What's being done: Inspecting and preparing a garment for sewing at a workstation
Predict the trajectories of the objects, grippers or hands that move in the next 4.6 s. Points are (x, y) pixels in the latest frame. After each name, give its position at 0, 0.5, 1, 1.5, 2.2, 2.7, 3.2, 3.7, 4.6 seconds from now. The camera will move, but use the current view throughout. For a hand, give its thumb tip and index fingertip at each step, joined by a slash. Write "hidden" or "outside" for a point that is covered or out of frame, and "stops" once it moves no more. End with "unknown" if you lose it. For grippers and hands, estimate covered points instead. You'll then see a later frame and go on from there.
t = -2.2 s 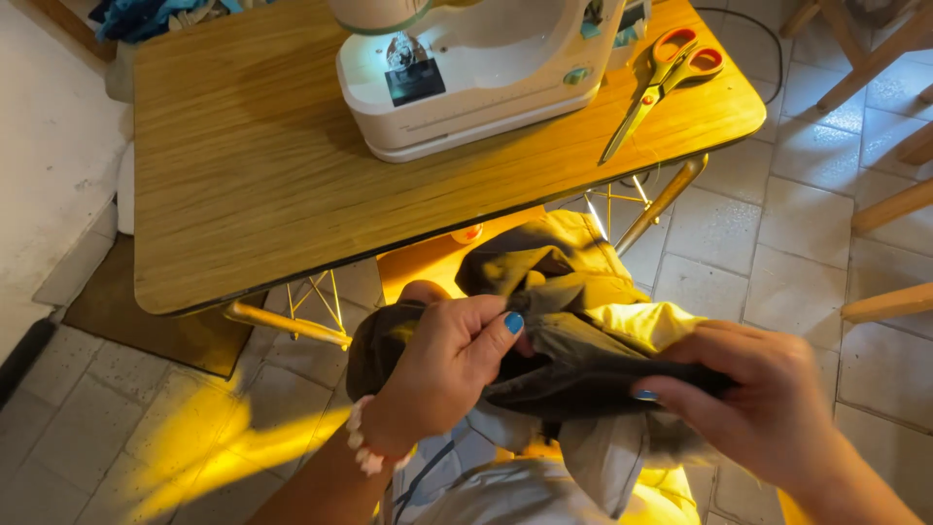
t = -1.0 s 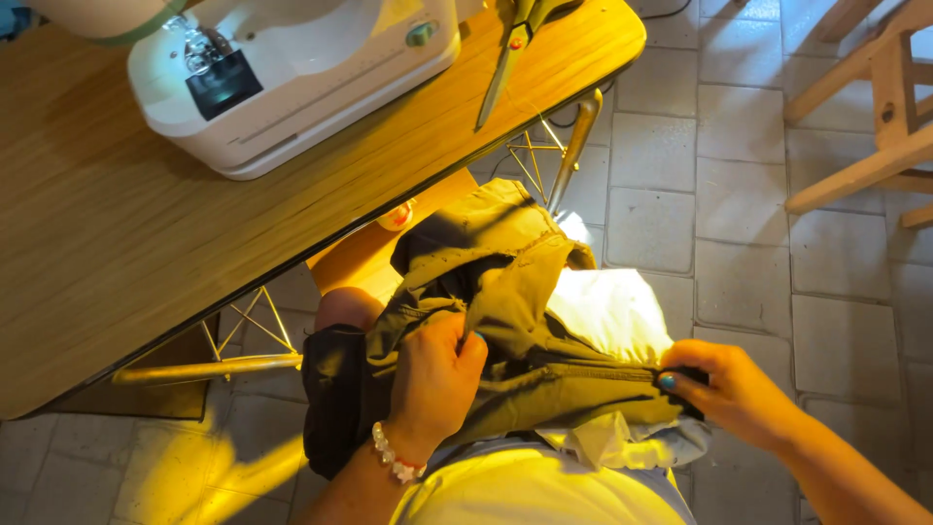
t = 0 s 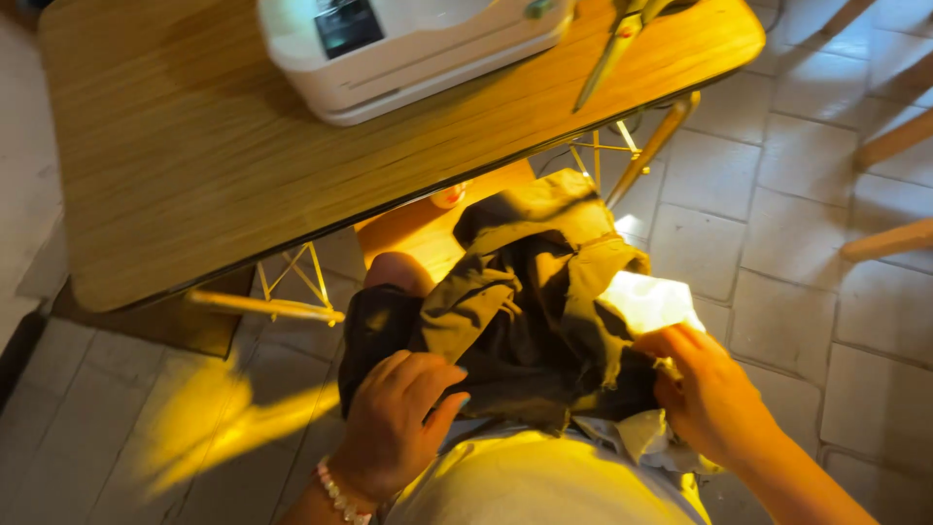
olive green shorts with white pocket lining: (518, 328) (511, 336) (528, 322) (532, 323) (534, 328) (545, 349) (536, 340) (531, 317) (527, 314)
left hand: (466, 393)/(460, 377) (407, 413)/(421, 387) (505, 364)/(494, 381) (525, 372)/(530, 337) (515, 315)/(490, 349) (378, 345)/(429, 394) (414, 294)/(444, 301) (458, 312)/(468, 317) (466, 305)/(441, 337)
right hand: (660, 381)/(638, 355) (586, 384)/(570, 338) (607, 318)/(614, 355) (598, 324)/(569, 335) (627, 390)/(620, 376) (723, 382)/(710, 376) (662, 268)/(670, 278) (597, 321)/(590, 302) (572, 329)/(559, 325)

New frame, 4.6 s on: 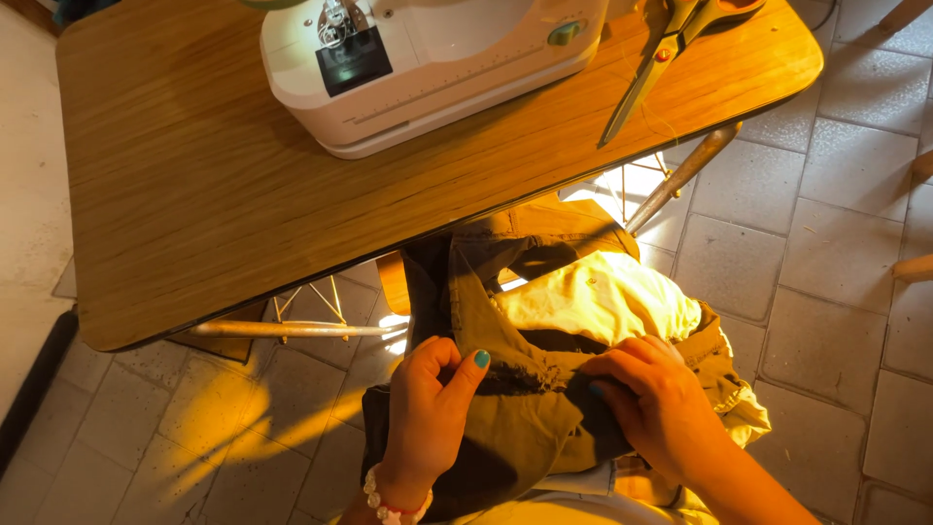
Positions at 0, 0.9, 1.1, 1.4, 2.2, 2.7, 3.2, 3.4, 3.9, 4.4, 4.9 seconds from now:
olive green shorts with white pocket lining: (547, 365) (542, 364) (541, 362) (555, 367) (561, 363) (586, 328) (583, 305) (588, 341) (540, 386) (542, 399) (536, 385)
scissors with red and yellow handles: (663, 54) (663, 54) (663, 54) (663, 54) (663, 54) (676, 45) (910, 36) (831, 303) (710, 359) (682, 392) (802, 125)
left hand: (479, 352)/(452, 388) (507, 368)/(483, 403) (524, 352)/(535, 341) (539, 327)/(544, 333) (568, 351)/(582, 332) (566, 334)/(550, 342) (527, 314)/(532, 306) (549, 316)/(556, 318) (553, 308)/(557, 326) (539, 305)/(532, 326) (413, 366)/(428, 359)
right hand: (596, 382)/(582, 376) (575, 392)/(567, 372) (553, 374)/(553, 373) (578, 342)/(577, 357) (590, 346)/(579, 337) (694, 97)/(652, 72) (804, 71)/(786, 44) (733, 288)/(705, 246) (617, 357)/(622, 370) (608, 381)/(619, 389) (735, 123)/(670, 108)

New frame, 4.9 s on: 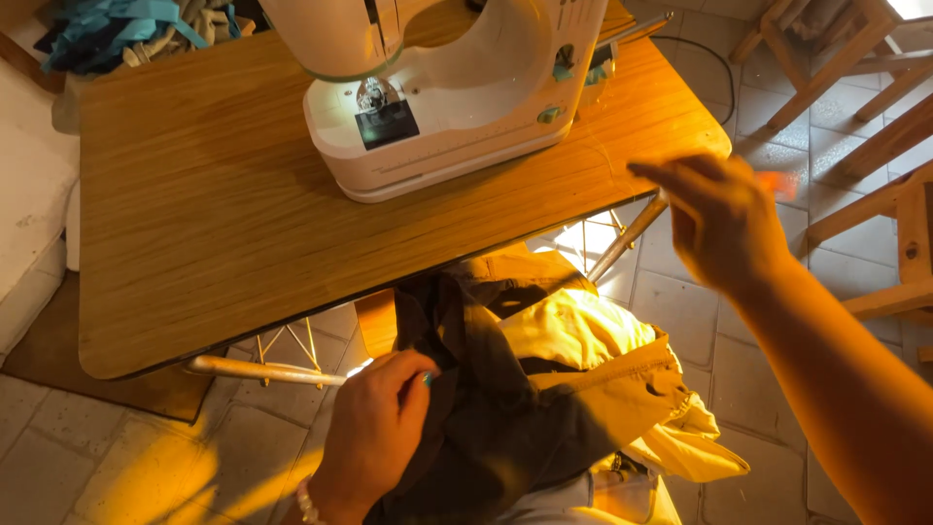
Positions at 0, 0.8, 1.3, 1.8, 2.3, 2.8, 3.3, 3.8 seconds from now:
olive green shorts with white pocket lining: (532, 394) (531, 389) (526, 394) (547, 384) (542, 389) (528, 386) (515, 396) (510, 398)
scissors with red and yellow handles: (722, 187) (629, 133) stops
left hand: (422, 380)/(435, 374) (490, 376)/(478, 379) (487, 406)/(475, 400) (498, 390)/(495, 407) (470, 384)/(476, 392) (391, 443)/(392, 441) outside/(357, 515) outside
right hand: (677, 181)/(631, 168) (590, 324)/(591, 324) (630, 400)/(616, 402) (626, 425)/(614, 415) (625, 432)/(612, 418) (625, 433)/(615, 418) (628, 427)/(618, 409) (618, 432)/(606, 416)

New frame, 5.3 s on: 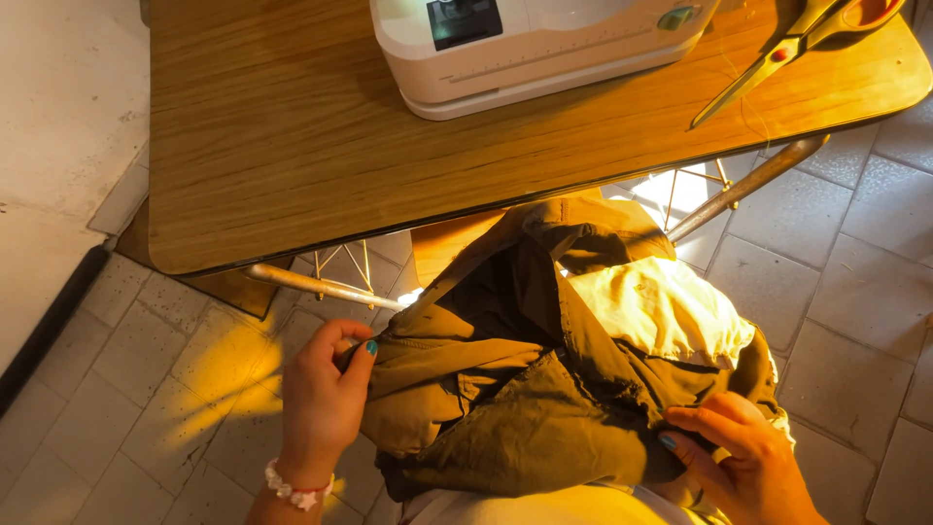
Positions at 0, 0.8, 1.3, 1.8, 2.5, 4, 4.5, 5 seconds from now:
left hand: (368, 350)/(372, 343) (483, 418)/(484, 404) (547, 362)/(555, 335) (578, 333)/(583, 338) (556, 377)/(534, 359) (523, 393)/(507, 392) (502, 412)/(517, 388) (510, 350)/(484, 381)
right hand: (672, 437)/(661, 419) (693, 413)/(680, 399) (695, 430)/(680, 403) (701, 435)/(687, 411) (703, 455)/(689, 436) (624, 334)/(630, 345) (627, 346)/(635, 321) (643, 336)/(643, 336)

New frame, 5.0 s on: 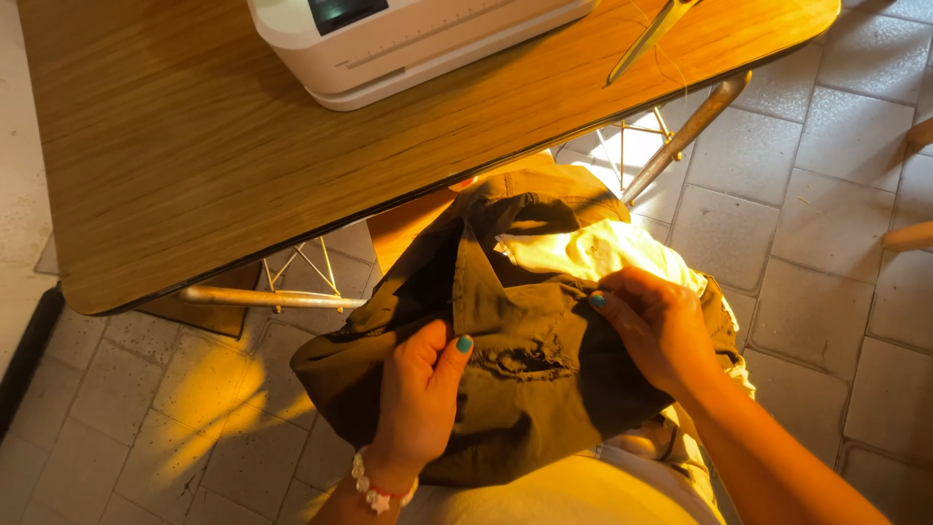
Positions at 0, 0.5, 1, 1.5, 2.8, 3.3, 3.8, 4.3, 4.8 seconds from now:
olive green shorts with white pocket lining: (518, 332) (526, 317) (516, 326) (477, 317) (551, 331) (587, 327) (543, 351) (528, 352) (527, 354)
left hand: (463, 340)/(439, 375) (452, 263)/(444, 256) (342, 348)/(351, 344) (229, 251)/(237, 265) (385, 310)/(388, 300) (444, 251)/(451, 239) (238, 395)/(244, 377) (338, 392)/(352, 377) (365, 407)/(382, 404)
right hand: (598, 303)/(598, 303) (633, 251)/(643, 268) (615, 359)/(621, 373) (676, 425)/(680, 452) (746, 410)/(725, 392) (832, 357)/(802, 370) unknown

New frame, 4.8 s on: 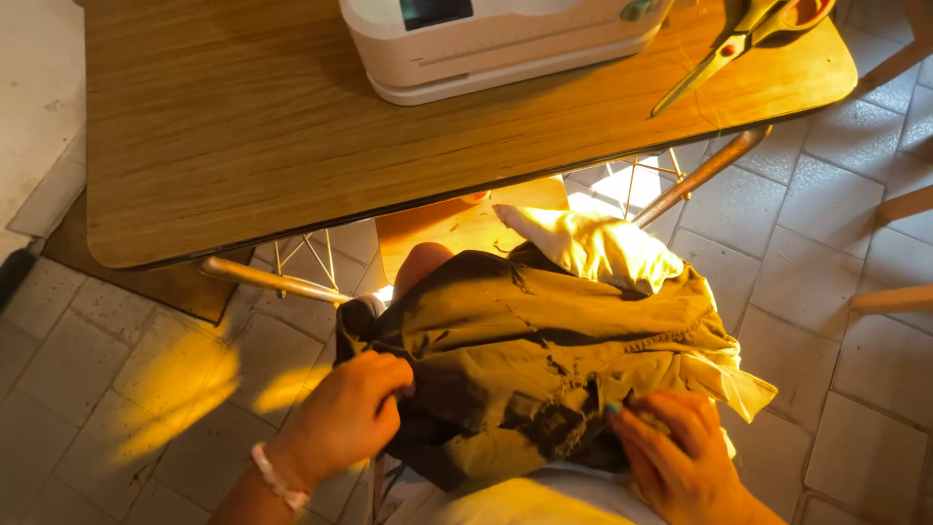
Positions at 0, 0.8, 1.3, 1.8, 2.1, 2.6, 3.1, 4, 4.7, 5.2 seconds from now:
olive green shorts with white pocket lining: (547, 357) (552, 340) (546, 332) (530, 339) (528, 336) (523, 345) (519, 346) (527, 338) (512, 348) (530, 341)
left hand: (382, 393)/(399, 391) (509, 208)/(497, 214) (474, 227)/(477, 206) (489, 370)/(493, 354) (536, 398)/(513, 355) (523, 412)/(522, 408) (516, 424)/(519, 429) (320, 334)/(343, 307) (426, 346)/(434, 321) (503, 322)/(505, 310)
right hand: (619, 433)/(619, 411) (592, 493)/(584, 489) (559, 405)/(544, 397) (561, 412)/(544, 403) (566, 411)/(553, 403) (604, 345)/(595, 323) (602, 343)/(595, 321) (552, 323)/(548, 313) (572, 337)/(558, 328) (590, 402)/(571, 411)

